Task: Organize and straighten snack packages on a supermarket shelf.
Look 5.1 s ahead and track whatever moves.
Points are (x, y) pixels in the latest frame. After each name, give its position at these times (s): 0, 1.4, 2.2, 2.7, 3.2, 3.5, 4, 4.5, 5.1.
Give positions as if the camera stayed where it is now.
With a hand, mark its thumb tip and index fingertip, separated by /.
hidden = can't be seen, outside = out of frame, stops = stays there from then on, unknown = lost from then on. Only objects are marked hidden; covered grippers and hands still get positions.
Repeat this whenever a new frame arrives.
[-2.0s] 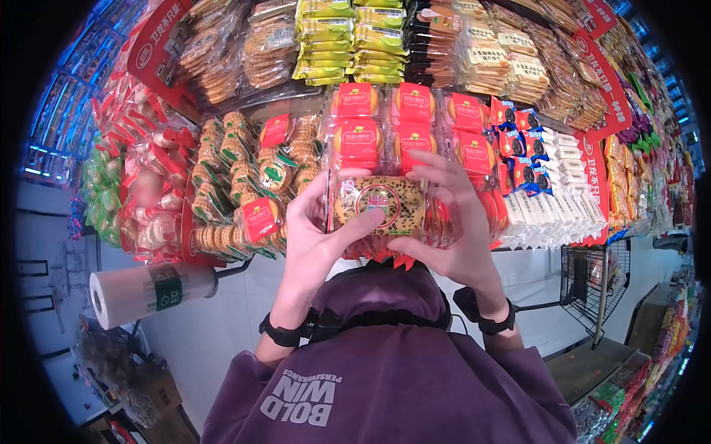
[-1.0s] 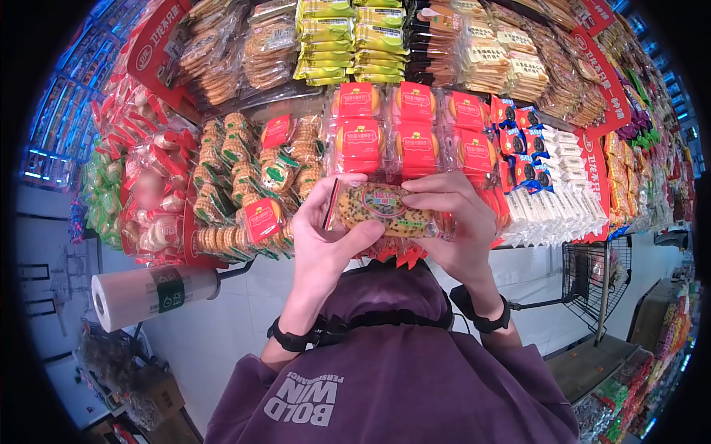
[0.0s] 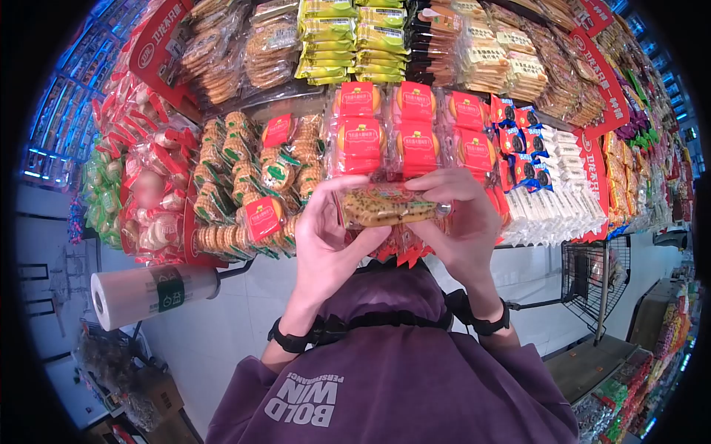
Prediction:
clear packet of black sesame crackers: (390, 205) (391, 211) (392, 203) (384, 211) (390, 201) (395, 207) (396, 202) (383, 182) (385, 195)
left hand: (387, 229)/(358, 175) (365, 232)/(374, 220) (382, 222)/(361, 180) (377, 225)/(353, 172) (381, 217)/(365, 185) (391, 224)/(379, 191) (385, 214)/(376, 183) (367, 208)/(354, 170) (385, 210)/(380, 192)
right hand: (406, 223)/(424, 205) (425, 226)/(449, 232) (417, 219)/(449, 202) (390, 244)/(402, 206) (407, 225)/(405, 202) (383, 239)/(385, 214) (398, 217)/(407, 185) (417, 198)/(438, 156) (401, 217)/(409, 196)

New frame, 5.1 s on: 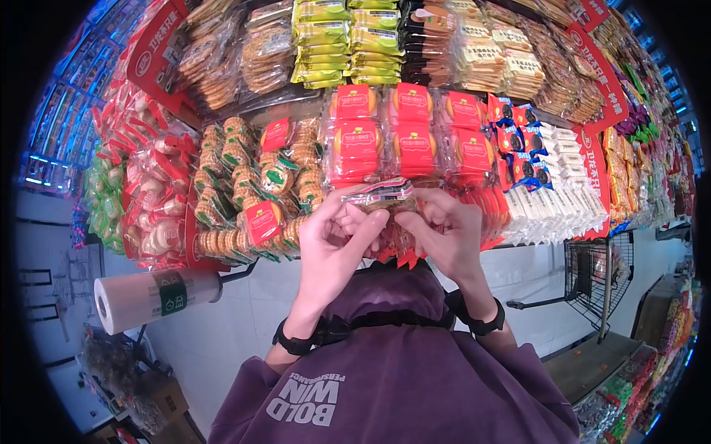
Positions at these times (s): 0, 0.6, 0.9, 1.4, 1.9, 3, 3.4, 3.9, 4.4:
clear packet of black sesame crackers: (381, 198) (387, 204) (438, 199) (555, 186) (602, 195) (600, 137) (541, 11) (530, 20) hidden
left hand: (380, 212)/(376, 194) (356, 195)/(364, 211) (408, 207)/(413, 212) (533, 193)/(523, 174) (575, 206)/(568, 171) (554, 208)/(543, 186) (527, 213)/(521, 204) (524, 192)/(518, 189) (516, 202)/(514, 197)
right hand: (398, 219)/(406, 198) (408, 218)/(410, 203) (458, 198)/(455, 179) (534, 212)/(541, 197) (590, 211)/(600, 199) (607, 148)/(609, 124) (549, 21)/outside (537, 26)/(535, 14) (497, 23)/outside

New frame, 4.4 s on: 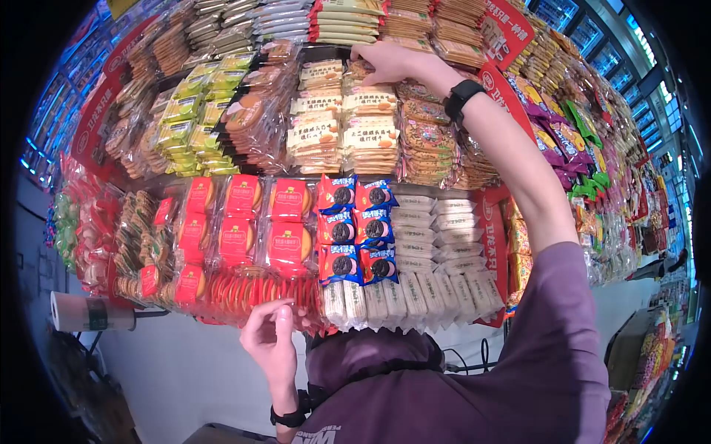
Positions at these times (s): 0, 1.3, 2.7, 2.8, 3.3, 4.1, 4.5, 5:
clear packet of black sesame crackers: (361, 70) (411, 291) (420, 287) (420, 289) (422, 292) (420, 296) (429, 286) (426, 283)
left hand: (284, 307)/(287, 300) (394, 313)/(409, 291) (429, 323)/(397, 253) (429, 327)/(400, 254) (425, 330)/(396, 259) (423, 331)/(394, 262) (423, 300)/(419, 276) (433, 300)/(416, 301)
right hand: (362, 84)/(352, 57) (435, 298)/(440, 286) (428, 320)/(463, 260) (429, 320)/(462, 259) (431, 325)/(465, 266) (437, 312)/(450, 290) (445, 301)/(455, 268) (446, 289)/(439, 263)

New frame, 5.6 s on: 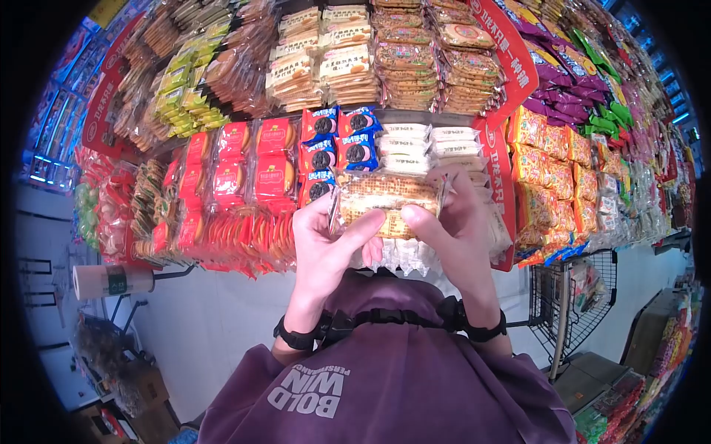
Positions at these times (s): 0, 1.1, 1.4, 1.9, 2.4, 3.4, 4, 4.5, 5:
clear packet of black sesame crackers: (388, 203) (380, 210) (374, 205) (370, 215) (378, 220) (364, 207) (362, 214) (375, 215) (376, 207)
left hand: (376, 214)/(379, 202) (364, 222)/(365, 197) (358, 221)/(359, 195) (370, 236)/(353, 187) (382, 252)/(356, 193) (361, 222)/(353, 184) (364, 230)/(348, 199) (369, 231)/(362, 205) (375, 219)/(365, 201)
right hand: (404, 210)/(420, 182) (400, 227)/(406, 190) (396, 228)/(401, 188) (396, 237)/(400, 201) (410, 227)/(410, 206) (380, 242)/(396, 177) (388, 229)/(392, 206) (395, 217)/(400, 222) (396, 206)/(391, 193)

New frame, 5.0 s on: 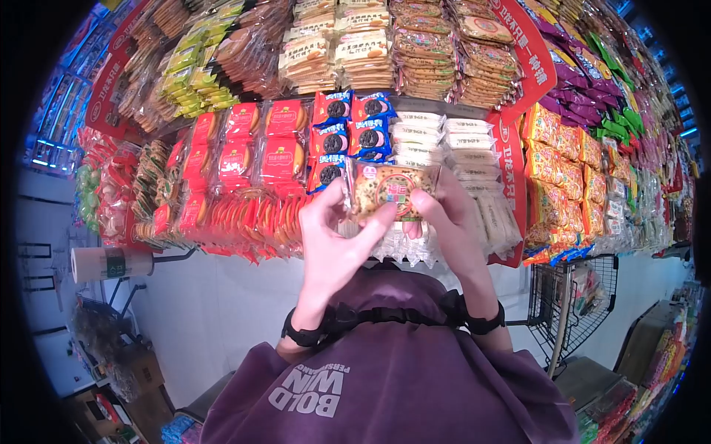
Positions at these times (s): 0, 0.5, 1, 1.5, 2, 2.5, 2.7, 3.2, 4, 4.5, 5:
clear packet of black sesame crackers: (392, 193) (377, 190) (429, 99) outside outside outside outside hidden hidden hidden hidden
left hand: (390, 205)/(380, 186) (370, 200)/(355, 184) (361, 202)/(348, 172) (330, 192)/(334, 185) (336, 187)/(335, 179) (340, 198)/(342, 192) (352, 209)/(355, 203) (321, 198)/(316, 187) (229, 214)/(229, 204) (147, 217)/(142, 211) (169, 198)/(158, 181)
right hand: (413, 193)/(407, 179) (399, 202)/(419, 154) (438, 130)/(437, 79) (420, 12)/outside outside outside (488, 41)/(480, 27) (416, 193)/(412, 170) (356, 200)/(354, 182) (224, 211)/(215, 201) (177, 241)/(172, 232)

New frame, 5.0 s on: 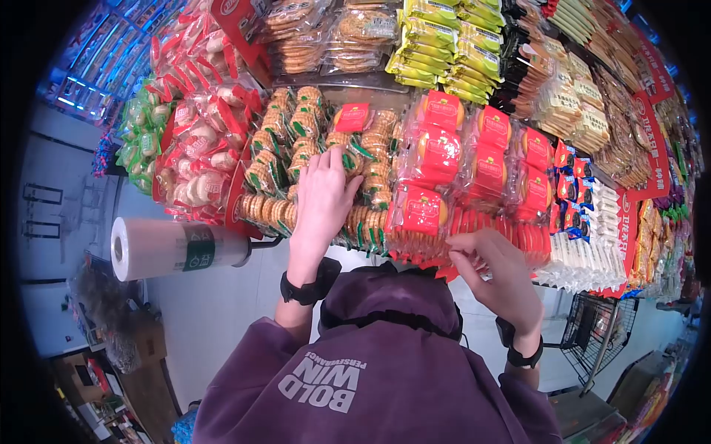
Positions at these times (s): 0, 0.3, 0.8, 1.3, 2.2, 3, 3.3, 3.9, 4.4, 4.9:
green-trimmed packet of round biscuits: (348, 159) (350, 154) (403, 196) (405, 218) (397, 197) (395, 205) (395, 206) (395, 211) (389, 218) (401, 215)
left hand: (357, 178)/(341, 148) (354, 168)/(334, 136) (395, 225)/(381, 175) (396, 233)/(394, 204) (389, 228)/(381, 184) (399, 245)/(382, 163) (398, 247)/(384, 170) (399, 248)/(385, 174) (388, 252)/(377, 168) (398, 246)/(394, 205)
right hand: (456, 257)/(457, 245) (432, 253)/(433, 230) (409, 217)/(419, 187) (404, 231)/(415, 202) (400, 229)/(416, 196) (413, 228)/(418, 212) (409, 227)/(418, 218) (408, 228)/(417, 221) (403, 243)/(408, 229) (405, 232)/(433, 200)

